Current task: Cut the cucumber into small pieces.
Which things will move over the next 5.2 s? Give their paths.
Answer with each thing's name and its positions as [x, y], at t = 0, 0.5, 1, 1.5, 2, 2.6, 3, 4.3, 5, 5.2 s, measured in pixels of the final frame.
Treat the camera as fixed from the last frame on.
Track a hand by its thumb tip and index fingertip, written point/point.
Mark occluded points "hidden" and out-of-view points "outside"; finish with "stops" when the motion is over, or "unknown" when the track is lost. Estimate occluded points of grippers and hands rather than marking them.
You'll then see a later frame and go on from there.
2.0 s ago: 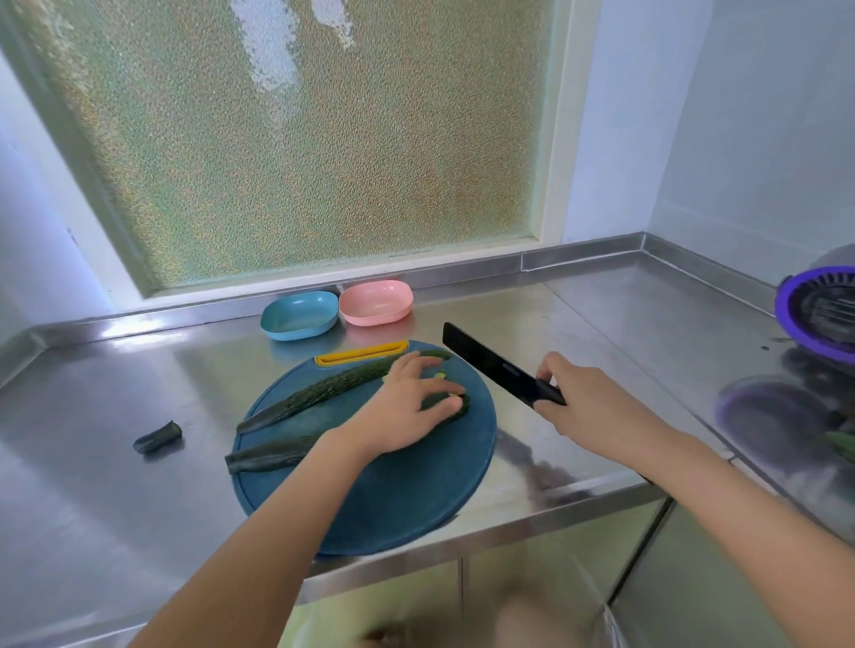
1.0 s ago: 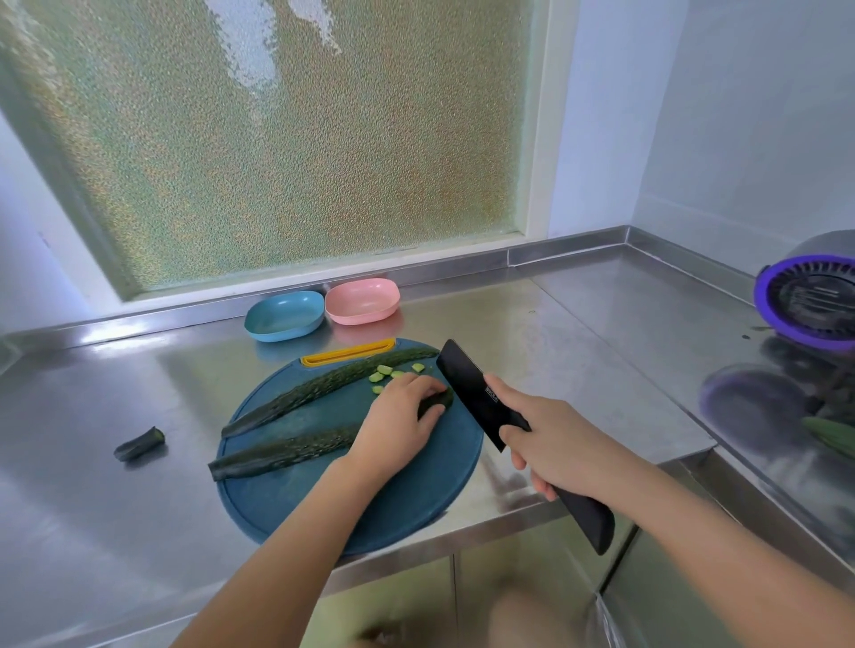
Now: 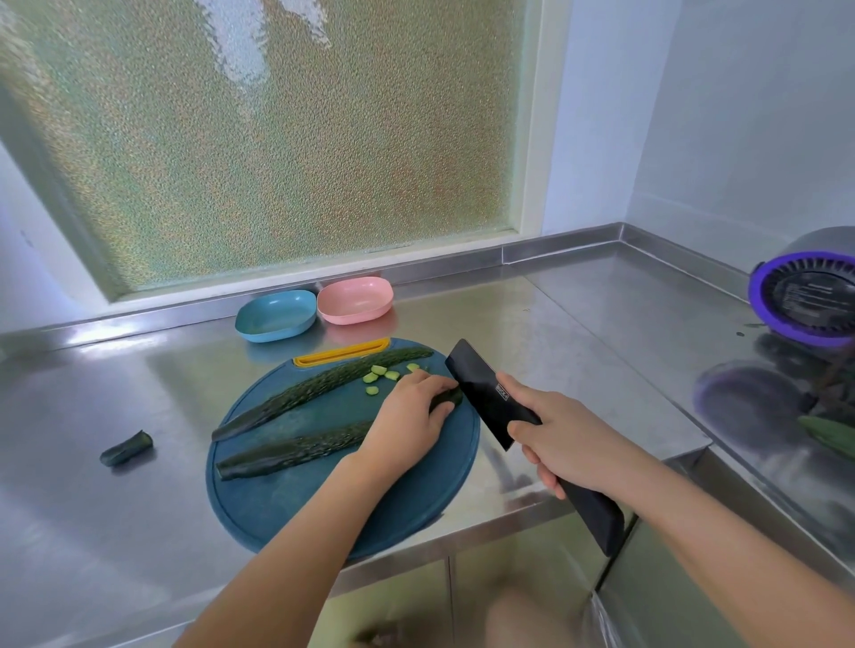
black kitchen knife: [516, 422] [511, 420] [502, 425] [509, 419] [506, 419] [499, 429] [502, 422] [489, 424] stops
right hand: [511, 418]/[489, 360] [507, 418]/[487, 361] [500, 424]/[481, 368] [506, 417]/[485, 359] [503, 418]/[482, 363] [498, 433]/[481, 371] [500, 428]/[483, 367] [493, 432]/[473, 369] [490, 428]/[477, 368] [491, 422]/[478, 366]

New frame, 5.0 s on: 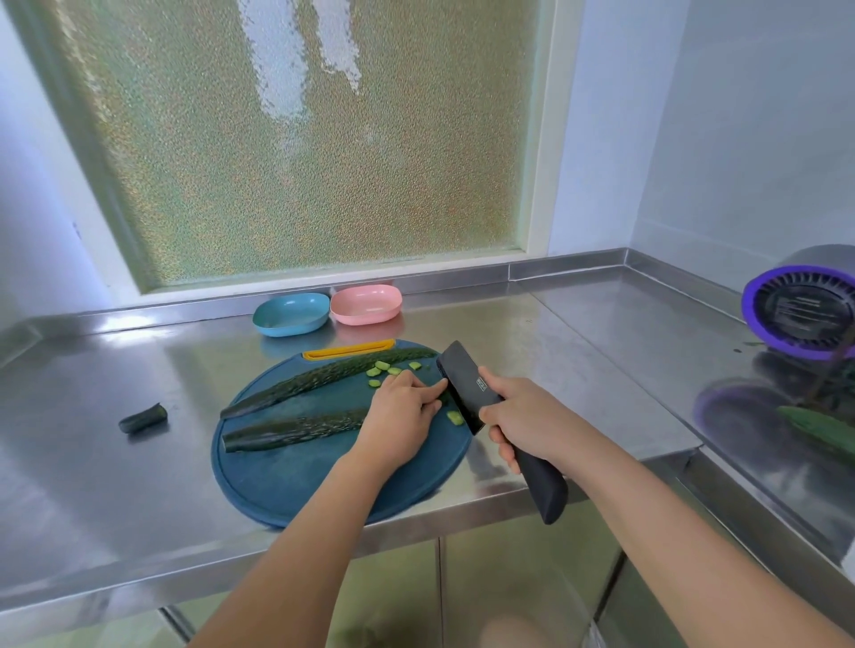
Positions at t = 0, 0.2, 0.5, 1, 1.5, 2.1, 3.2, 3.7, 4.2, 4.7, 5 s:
black kitchen knife: [486, 409] [487, 406] [474, 407] [453, 426] [488, 377] [512, 360] [513, 355] [482, 362] [485, 363] [486, 384] [490, 378]
bunch of small cucumber pieces: [456, 418] [456, 418] [456, 418] [456, 418] [456, 418] [459, 387] hidden [423, 361] stops
left hand: [437, 394]/[446, 368] [438, 393]/[446, 370] [436, 394]/[445, 373] [427, 392]/[443, 373] [458, 412]/[440, 371] [465, 403]/[472, 389] [449, 376]/[436, 368] [394, 336]/[413, 291] [387, 368]/[402, 321] [415, 373]/[394, 336] [418, 378]/[388, 341]
right hand: [484, 413]/[475, 360] [485, 408]/[476, 358] [477, 413]/[467, 367] [454, 436]/[463, 368] [489, 383]/[470, 328] [508, 361]/[490, 306] [509, 357]/[489, 304] [495, 362]/[496, 352] [506, 364]/[510, 355] [501, 390]/[488, 385] [507, 380]/[505, 389]

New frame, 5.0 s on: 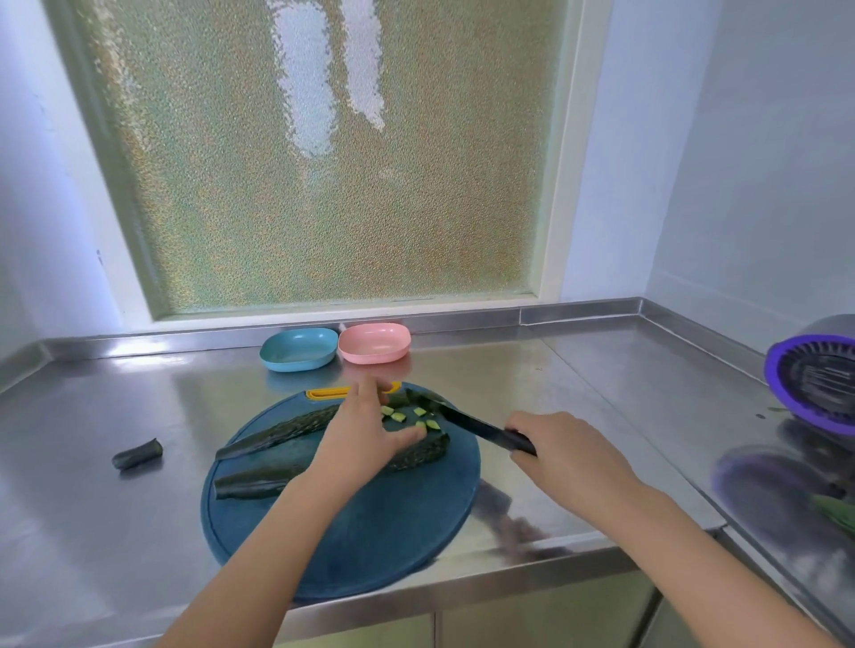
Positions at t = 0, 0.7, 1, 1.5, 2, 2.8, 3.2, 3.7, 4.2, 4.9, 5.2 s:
black kitchen knife: [497, 436] [498, 477] [497, 480] [503, 470] [500, 474] [486, 482] [496, 482] [498, 482] [482, 491] [494, 482] [491, 481]
thick cucumber with a trimmed end: [321, 474] [353, 481] [350, 484] stops
left hand: [423, 429]/[394, 388] [445, 459]/[469, 423] [446, 450]/[468, 423] [443, 451]/[465, 424] [441, 451]/[466, 424] [442, 451]/[466, 425] [441, 452]/[464, 424] stops
right hand: [515, 440]/[513, 449] [506, 477]/[487, 413] [500, 480]/[490, 414] [508, 471]/[492, 403] [507, 475]/[489, 406] [496, 489]/[481, 423] [506, 490]/[492, 422] [508, 491]/[492, 421] [492, 503]/[489, 425] [501, 491]/[481, 431] [500, 489]/[485, 435]

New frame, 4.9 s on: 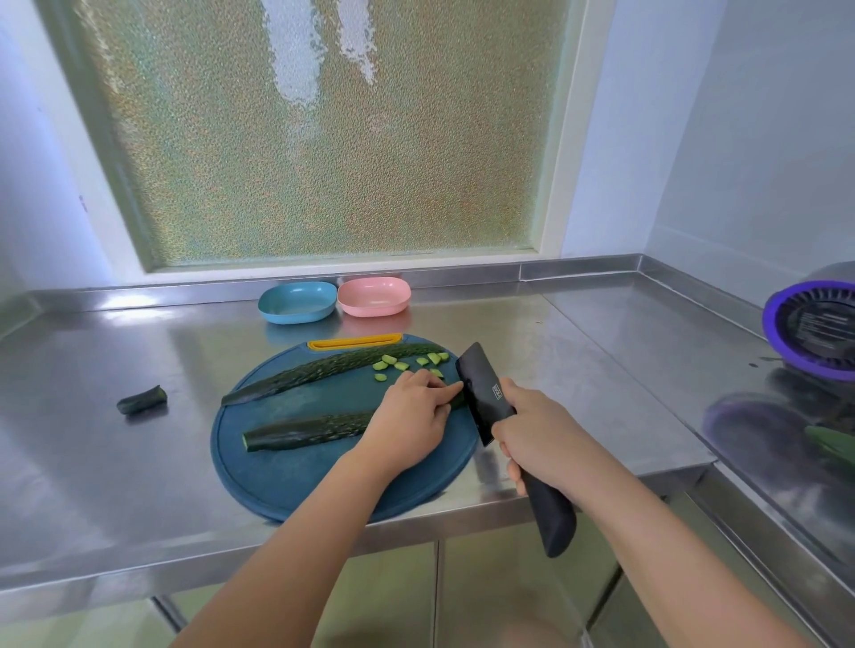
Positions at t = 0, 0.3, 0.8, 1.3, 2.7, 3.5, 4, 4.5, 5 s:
black kitchen knife: [498, 422] [496, 421] [489, 434] [494, 432] [482, 443] [492, 443] [476, 446] [487, 454] [490, 449]
right hand: [505, 429]/[485, 376] [505, 428]/[490, 379] [495, 449]/[494, 379] [500, 441]/[491, 374] [494, 456]/[488, 385] [499, 455]/[494, 380] [488, 456]/[486, 385] [495, 465]/[497, 391] [496, 463]/[496, 386]

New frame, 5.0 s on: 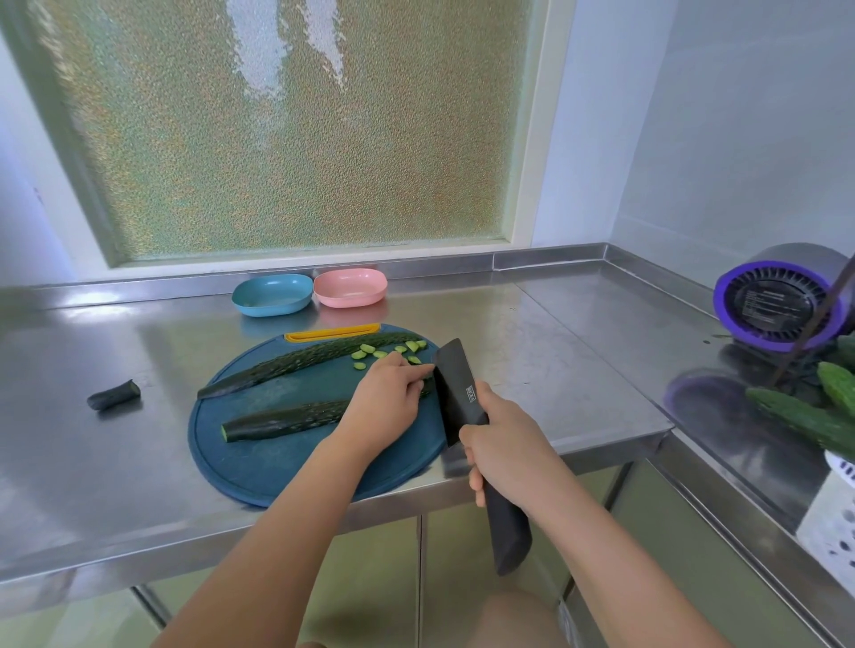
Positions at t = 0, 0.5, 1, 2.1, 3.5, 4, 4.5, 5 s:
black kitchen knife: [468, 425] [465, 425] [448, 432] [474, 350] [526, 341] [531, 341] [517, 403] [476, 444]
bunch of small cucumber chunks: hidden hidden hidden [444, 392] [447, 369] [428, 349] [403, 360] [403, 360]
left hand: [417, 375]/[433, 356] [418, 375]/[433, 357] [418, 374]/[432, 355] [395, 375]/[423, 334] [444, 359]/[433, 349] [434, 349]/[445, 353] [422, 383]/[418, 371] [427, 400]/[438, 380]
right hand: [474, 437]/[472, 367] [472, 439]/[469, 371] [458, 447]/[461, 375] [497, 351]/[490, 337] [532, 352]/[546, 343] [536, 354]/[553, 348] [514, 400]/[507, 402] [474, 440]/[469, 368]

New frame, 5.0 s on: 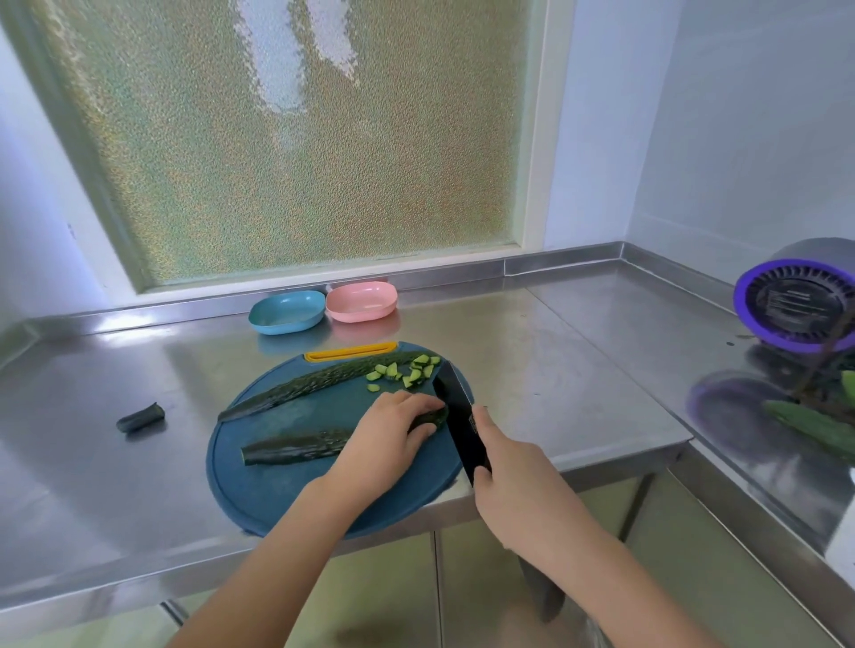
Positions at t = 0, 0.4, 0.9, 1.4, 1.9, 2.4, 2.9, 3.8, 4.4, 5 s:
black kitchen knife: [480, 462] [485, 463] [483, 457] [479, 454] [480, 467] [477, 466] [467, 468] [468, 468] [464, 477] [472, 472]
right hand: [477, 459]/[472, 385] [481, 463]/[480, 389] [484, 463]/[477, 386] [485, 463]/[473, 385] [482, 469]/[478, 395] [479, 466]/[477, 393] [470, 473]/[471, 398] [470, 467]/[469, 393] [465, 482]/[467, 406] [474, 476]/[468, 399]

